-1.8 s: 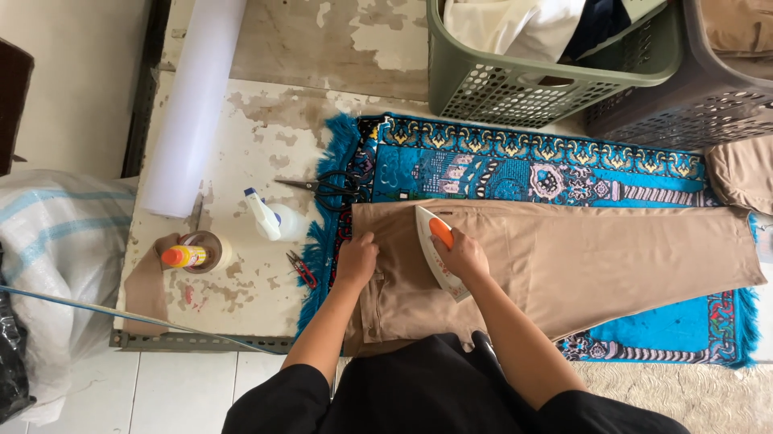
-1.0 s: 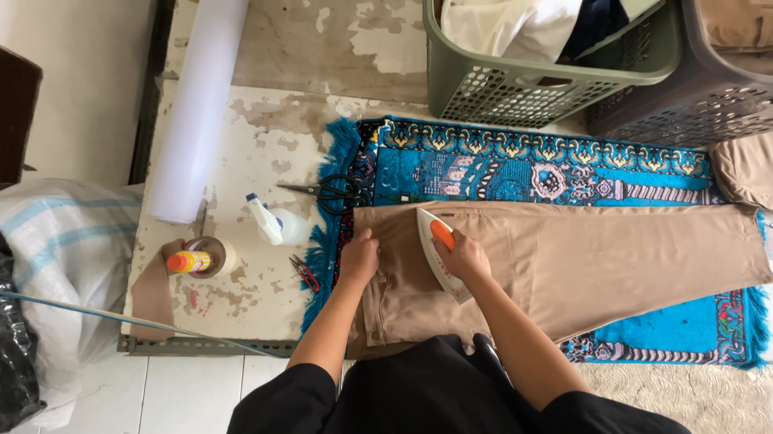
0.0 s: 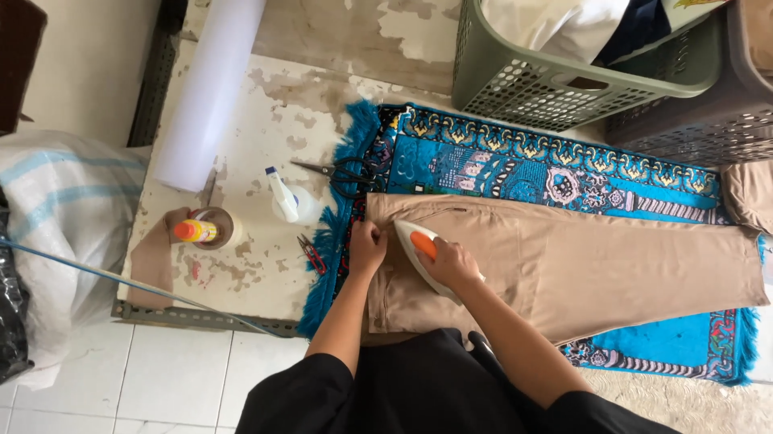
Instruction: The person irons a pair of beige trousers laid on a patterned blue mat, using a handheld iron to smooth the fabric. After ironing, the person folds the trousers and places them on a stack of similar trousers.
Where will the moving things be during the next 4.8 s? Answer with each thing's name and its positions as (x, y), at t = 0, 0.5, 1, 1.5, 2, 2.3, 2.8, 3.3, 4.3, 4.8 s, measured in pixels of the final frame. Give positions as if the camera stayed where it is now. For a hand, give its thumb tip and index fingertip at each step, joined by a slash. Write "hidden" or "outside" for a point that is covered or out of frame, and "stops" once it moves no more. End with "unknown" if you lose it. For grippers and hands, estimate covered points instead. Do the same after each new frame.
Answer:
white and orange iron: (429, 257) (465, 241) (508, 276) (598, 282) (554, 311) (578, 253) (557, 309) (568, 305) (595, 306) (588, 290)
left hand: (383, 232)/(376, 235) (394, 230)/(380, 235) (422, 297)/(416, 268) (423, 296)/(419, 268) (460, 328)/(455, 299) (462, 319)/(456, 296) (496, 303)/(498, 278) (500, 303)/(496, 276) (500, 309)/(490, 279) (499, 309)/(490, 278)
right hand: (418, 255)/(435, 253) (460, 230)/(479, 230) (507, 279)/(519, 264) (608, 277)/(616, 276) (567, 321)/(553, 307) (586, 255)/(583, 236) (572, 321)/(563, 314) (584, 321)/(567, 311) (611, 317)/(593, 310) (603, 299)/(589, 296)

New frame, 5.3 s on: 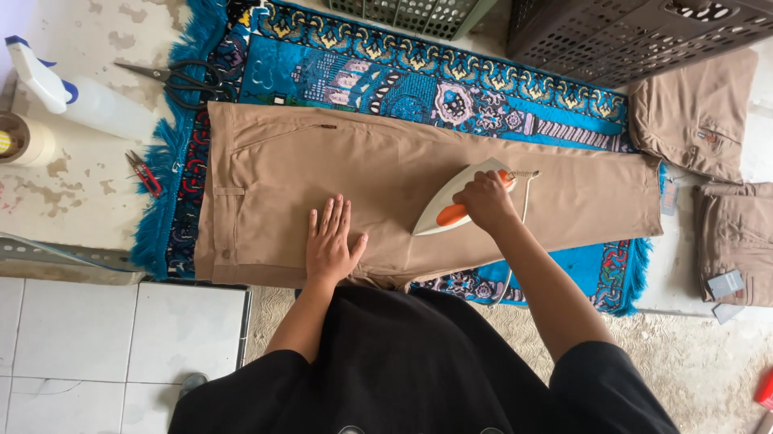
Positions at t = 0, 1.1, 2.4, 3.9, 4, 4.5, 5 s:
white and orange iron: (463, 199) (439, 188) (429, 228) (458, 218) (442, 233) (482, 205) (455, 226)
right hand: (460, 201)/(465, 205) (441, 189)/(445, 195) (446, 239)/(436, 240) (467, 221)/(462, 211) (455, 242)/(451, 233) (493, 208)/(486, 193) (471, 233)/(469, 227)

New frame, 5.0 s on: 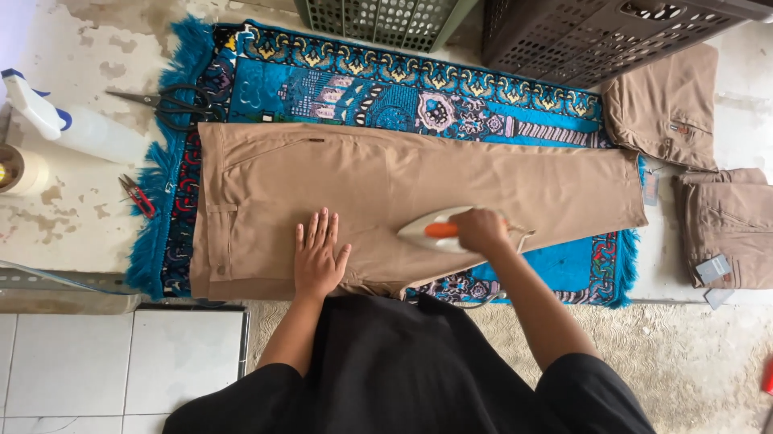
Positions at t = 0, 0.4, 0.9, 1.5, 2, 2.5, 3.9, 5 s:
white and orange iron: (447, 230) (444, 248) (435, 252) (430, 250) (428, 248) (445, 230) (434, 244) (485, 220)
left hand: (349, 246)/(335, 215) (350, 246)/(335, 214) (350, 246)/(335, 215) (349, 246)/(333, 215) (348, 247)/(330, 215) (348, 247)/(331, 215) (349, 249)/(333, 215) (334, 247)/(317, 217)
right hand: (463, 236)/(461, 230) (462, 260)/(449, 254) (451, 263)/(442, 260) (444, 262)/(435, 256) (441, 255)/(435, 249) (460, 234)/(454, 227) (449, 251)/(444, 250) (499, 221)/(493, 206)

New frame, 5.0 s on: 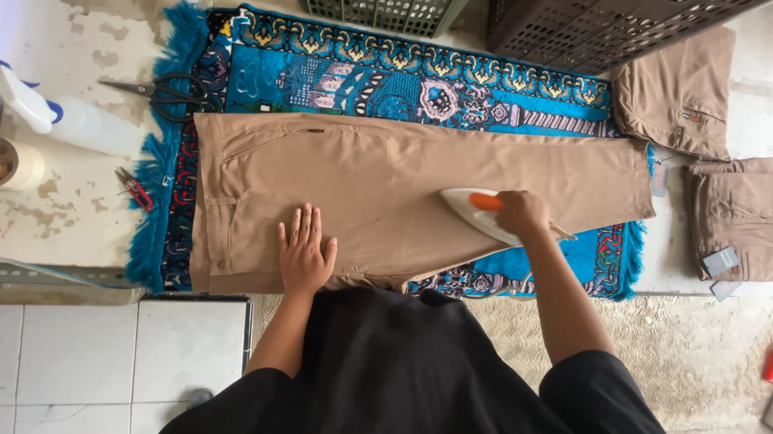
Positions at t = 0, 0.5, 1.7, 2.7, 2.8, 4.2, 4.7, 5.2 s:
white and orange iron: (488, 212) (409, 229) (444, 227) (424, 209) (435, 196) (43, 231) (40, 242) (40, 242)
left hand: (334, 241)/(317, 209) (328, 237)/(312, 209) (315, 243)/(290, 214) (307, 258)/(280, 233) (301, 265)/(275, 239) (78, 273)/(56, 267) (64, 268)/(32, 262) (164, 295)/(129, 297)
right hand: (502, 213)/(496, 198) (420, 236)/(416, 230) (456, 233)/(449, 224) (430, 213)/(425, 206) (445, 195)/(442, 184) (107, 277)/(86, 257) (148, 336)/(141, 326) (367, 328)/(380, 326)

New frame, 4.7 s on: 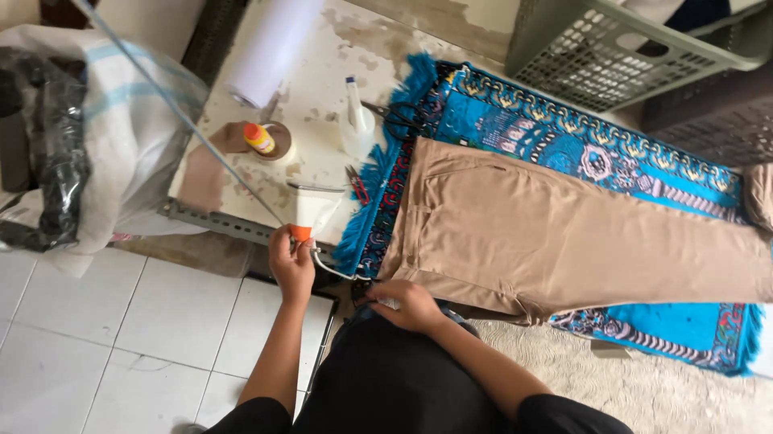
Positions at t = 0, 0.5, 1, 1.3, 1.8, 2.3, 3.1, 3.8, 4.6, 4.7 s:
white and orange iron: (313, 212) (297, 212) stops
beige trousers: (553, 241) (553, 241) (549, 237) (555, 244) (555, 244) (553, 252) (545, 248) (585, 268) (576, 237) (573, 237)
left hand: (311, 236)/(294, 226) (359, 275)/(335, 271) (399, 278)/(360, 274) (402, 287)/(367, 279) (410, 295)/(389, 296) (415, 312)/(370, 291) (413, 363)/(397, 353) (412, 332)/(404, 308) (416, 247)/(381, 249) (413, 244)/(385, 244)
right hand: (373, 305)/(370, 296) (497, 345)/(502, 346) (506, 317)/(506, 322) (523, 336)/(512, 331) (493, 324)/(520, 319) (527, 341)/(517, 352) (524, 367)/(512, 361) (657, 403)/(648, 365) (612, 300)/(620, 281) (616, 294)/(616, 281)

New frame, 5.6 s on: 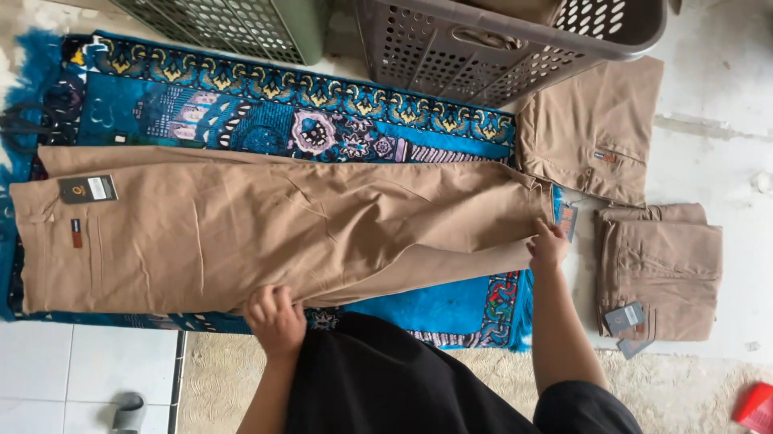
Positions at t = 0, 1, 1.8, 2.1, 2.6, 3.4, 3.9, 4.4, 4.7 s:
beige trousers: (290, 231) (300, 236) (307, 249) (317, 252) (306, 252) (284, 247) (273, 236) (286, 244) (273, 247)
left hand: (300, 296)/(287, 294) (280, 299)/(233, 285) (262, 336)/(244, 329) (264, 357)/(254, 349) (269, 342)/(261, 334) (291, 351)/(283, 340) (260, 328)/(251, 325) (95, 289)/(101, 314) (59, 268)/(61, 275)
right hand: (538, 218)/(544, 222) (566, 208)/(576, 201) (545, 227)/(552, 230) (546, 234)/(556, 236) (437, 202)/(459, 192) (242, 159)/(256, 156) (279, 194)/(301, 185) (348, 256)/(360, 219) (429, 243)/(455, 232)

